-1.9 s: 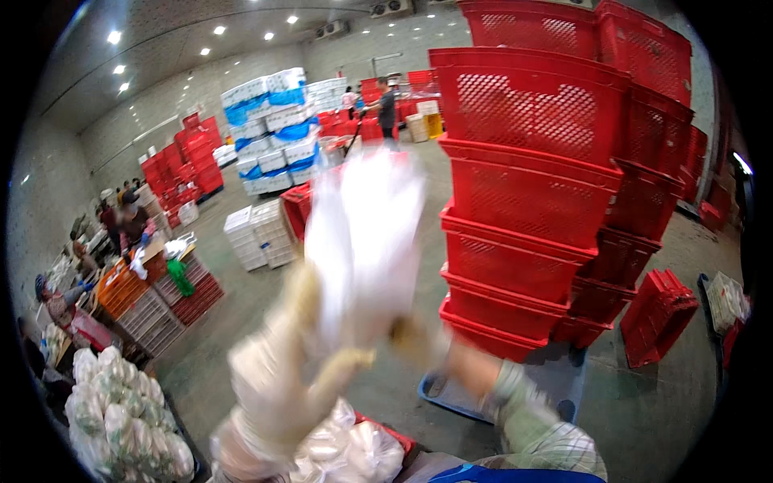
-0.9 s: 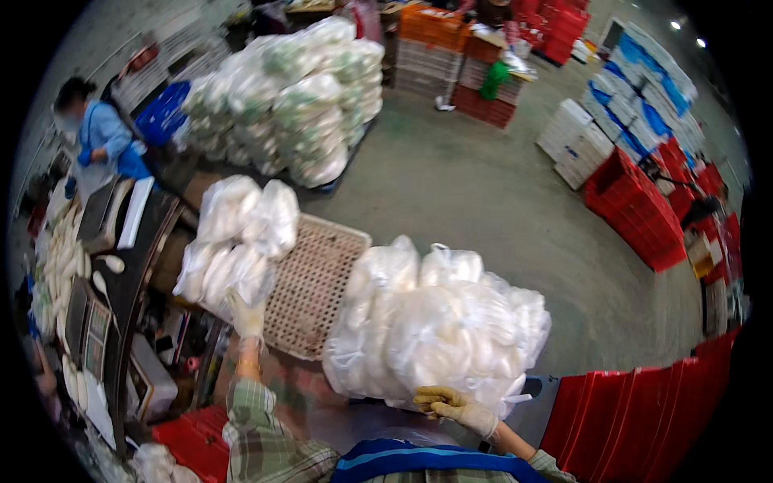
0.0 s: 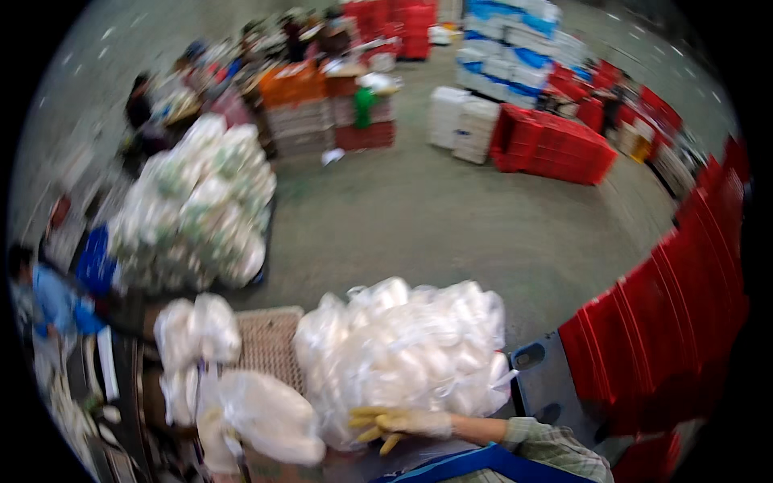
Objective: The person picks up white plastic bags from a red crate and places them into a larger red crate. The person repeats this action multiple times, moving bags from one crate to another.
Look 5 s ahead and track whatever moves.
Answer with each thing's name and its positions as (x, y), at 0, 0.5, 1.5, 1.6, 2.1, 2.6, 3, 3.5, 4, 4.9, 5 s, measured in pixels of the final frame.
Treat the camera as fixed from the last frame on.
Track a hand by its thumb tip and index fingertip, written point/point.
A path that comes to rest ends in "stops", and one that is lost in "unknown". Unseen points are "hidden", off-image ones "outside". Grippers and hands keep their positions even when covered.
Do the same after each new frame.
white plastic bag of radishes: (266, 414) (638, 283) hidden hidden hidden hidden hidden hidden hidden hidden hidden
white plastic bag of radishes with label: (215, 328) (215, 328) (215, 328) (215, 328) (218, 331) (290, 408) (615, 317) hidden hidden hidden hidden
white plastic bag of radishes: (178, 332) (178, 332) (178, 332) (178, 332) (178, 332) (178, 332) (178, 332) (178, 332) (178, 332) (178, 338) (194, 357)
left hand: (226, 416)/(234, 415) (650, 331)/(649, 321) (241, 385)/(220, 384) (224, 373)/(209, 373) (229, 341)/(230, 343) (265, 389)/(271, 388) (634, 392)/(634, 383) (583, 285)/(585, 255) (257, 364)/(237, 352) (188, 346)/(191, 350) (187, 343)/(190, 343)
right hand: (379, 416)/(356, 413) (624, 315)/(591, 302) (427, 422)/(414, 411) (406, 426)/(392, 415) (389, 418)/(389, 411) (361, 420)/(334, 428) (592, 327)/(556, 313) (723, 180)/(714, 166) (425, 402)/(413, 390) (395, 388)/(393, 395) (389, 388)/(385, 394)

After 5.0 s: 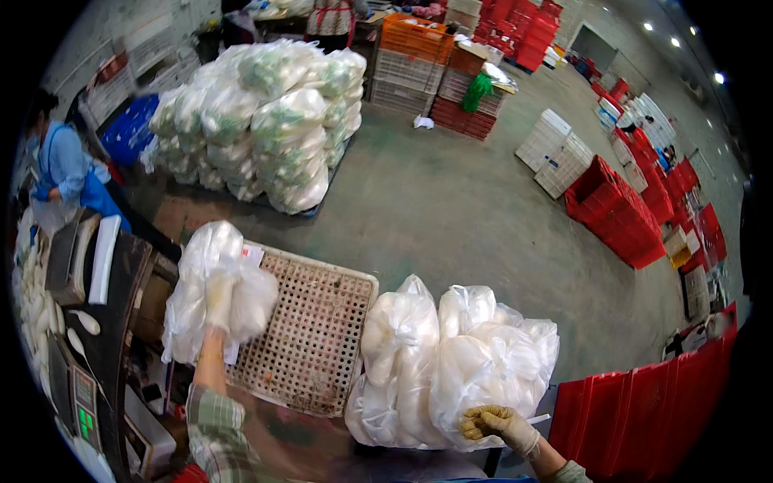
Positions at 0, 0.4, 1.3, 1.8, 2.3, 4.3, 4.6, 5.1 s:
white plastic bag of radishes: (245, 302) (481, 421) hidden hidden hidden hidden hidden hidden
left hand: (236, 276)/(238, 277) (490, 433)/(489, 416) (661, 370)/(682, 335) (310, 365)/(280, 348) (197, 328)/(162, 316) (581, 453)/(581, 447) outside outside
right hand: (485, 412)/(469, 413) (515, 431)/(453, 435) unknown

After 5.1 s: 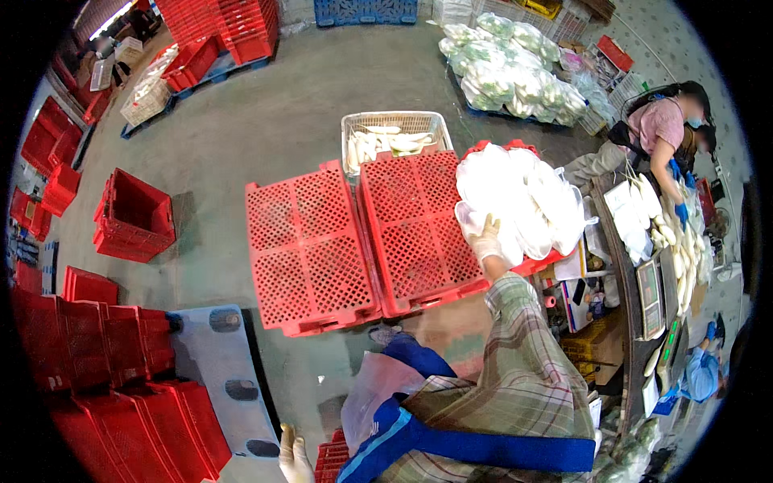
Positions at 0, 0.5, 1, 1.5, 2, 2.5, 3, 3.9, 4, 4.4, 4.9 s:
white plastic bag of radishes: (489, 199) (490, 220) (355, 316) (149, 442) hidden hidden hidden hidden hidden hidden hidden
left hand: (293, 442)/(283, 429) (319, 411)/(303, 401) (318, 410)/(305, 403) outside unknown
right hand: (467, 237)/(489, 216) (497, 237)/(508, 231) (380, 305)/(379, 300) (139, 417)/(139, 408) unknown

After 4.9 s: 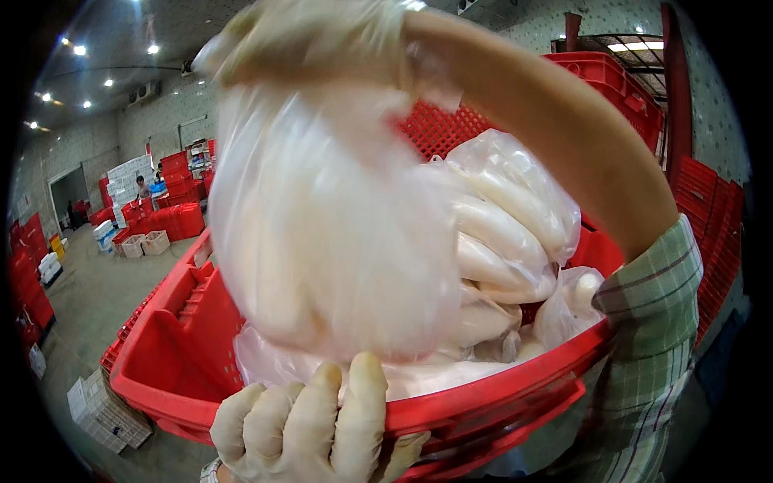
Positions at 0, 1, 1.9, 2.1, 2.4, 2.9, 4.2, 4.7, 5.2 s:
white plastic bag of radishes with label: (495, 263) (495, 263) (437, 279) (444, 305) (460, 305) stops
white plastic bag of radishes: (513, 193) (515, 199) (501, 193) (501, 193) (502, 214) (499, 229) (503, 223) (553, 165) (570, 257)
white plastic bag of radishes: (332, 223) (295, 347) stops
left hand: (405, 425)/(354, 351) (402, 425)/(358, 332) (378, 424)/(350, 337) (383, 431)/(340, 340) (396, 426)/(352, 329) (408, 417)/(337, 320) (381, 418)/(348, 330) (391, 421)/(352, 322) (414, 419)/(346, 320)
right hand: (204, 119)/(210, 99) (476, 176)/(489, 148) (469, 327)/(392, 243) (448, 336)/(409, 277) (464, 193)/(463, 162) (478, 199)/(485, 198) (501, 193)/(494, 151) (540, 199)/(521, 150) (456, 235)/(462, 218)

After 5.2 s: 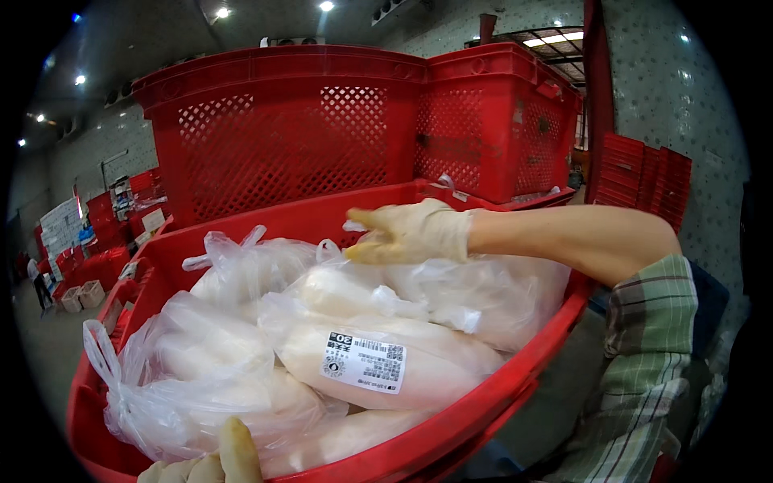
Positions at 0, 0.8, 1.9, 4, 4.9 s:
right hand: (367, 259)/(376, 236) (380, 210)/(384, 198) (370, 260)/(341, 219) outside (596, 453)/(591, 452)

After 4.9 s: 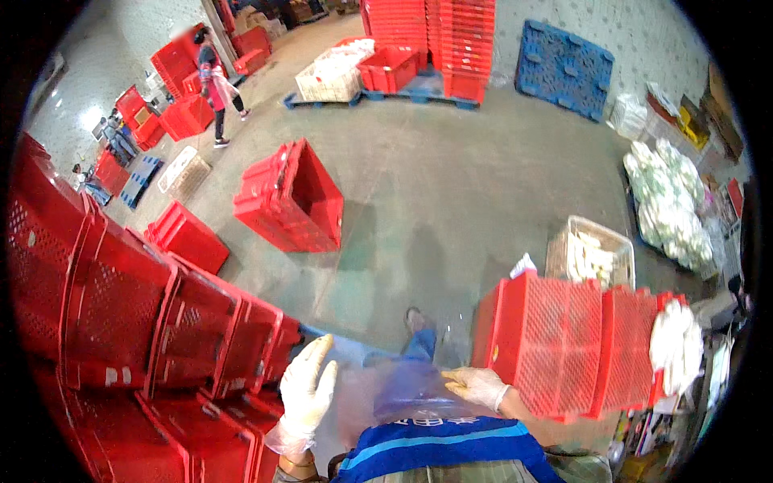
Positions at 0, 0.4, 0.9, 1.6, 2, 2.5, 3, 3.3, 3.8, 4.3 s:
long metal tool with dark handle: hidden (289, 172) (289, 172) (289, 172) (275, 158) (282, 134) (275, 137) (264, 143) (264, 145) (266, 156)
red perforated plastic crate: (308, 197) (308, 197) (308, 197) (308, 197) (308, 197) (308, 197) (314, 194) (318, 201) (316, 192) (324, 204)
left hand: (333, 365)/(328, 343) (349, 209)/(343, 191) (308, 187)/(293, 181) (296, 207)/(282, 200) (281, 189)/(275, 183) (290, 157)/(287, 149) (264, 158)/(267, 158) (255, 169)/(258, 166) (266, 160)/(260, 157) (257, 183)/(260, 181)
right hand: (448, 386)/(447, 374) (453, 247)/(452, 241) (371, 184)/(370, 185) (306, 176)/(307, 180) (288, 178)/(294, 186) (285, 169)/(282, 174) (274, 175)/(271, 176) (272, 184)/(269, 185) (275, 174)/(271, 174) (271, 188)/(269, 188)

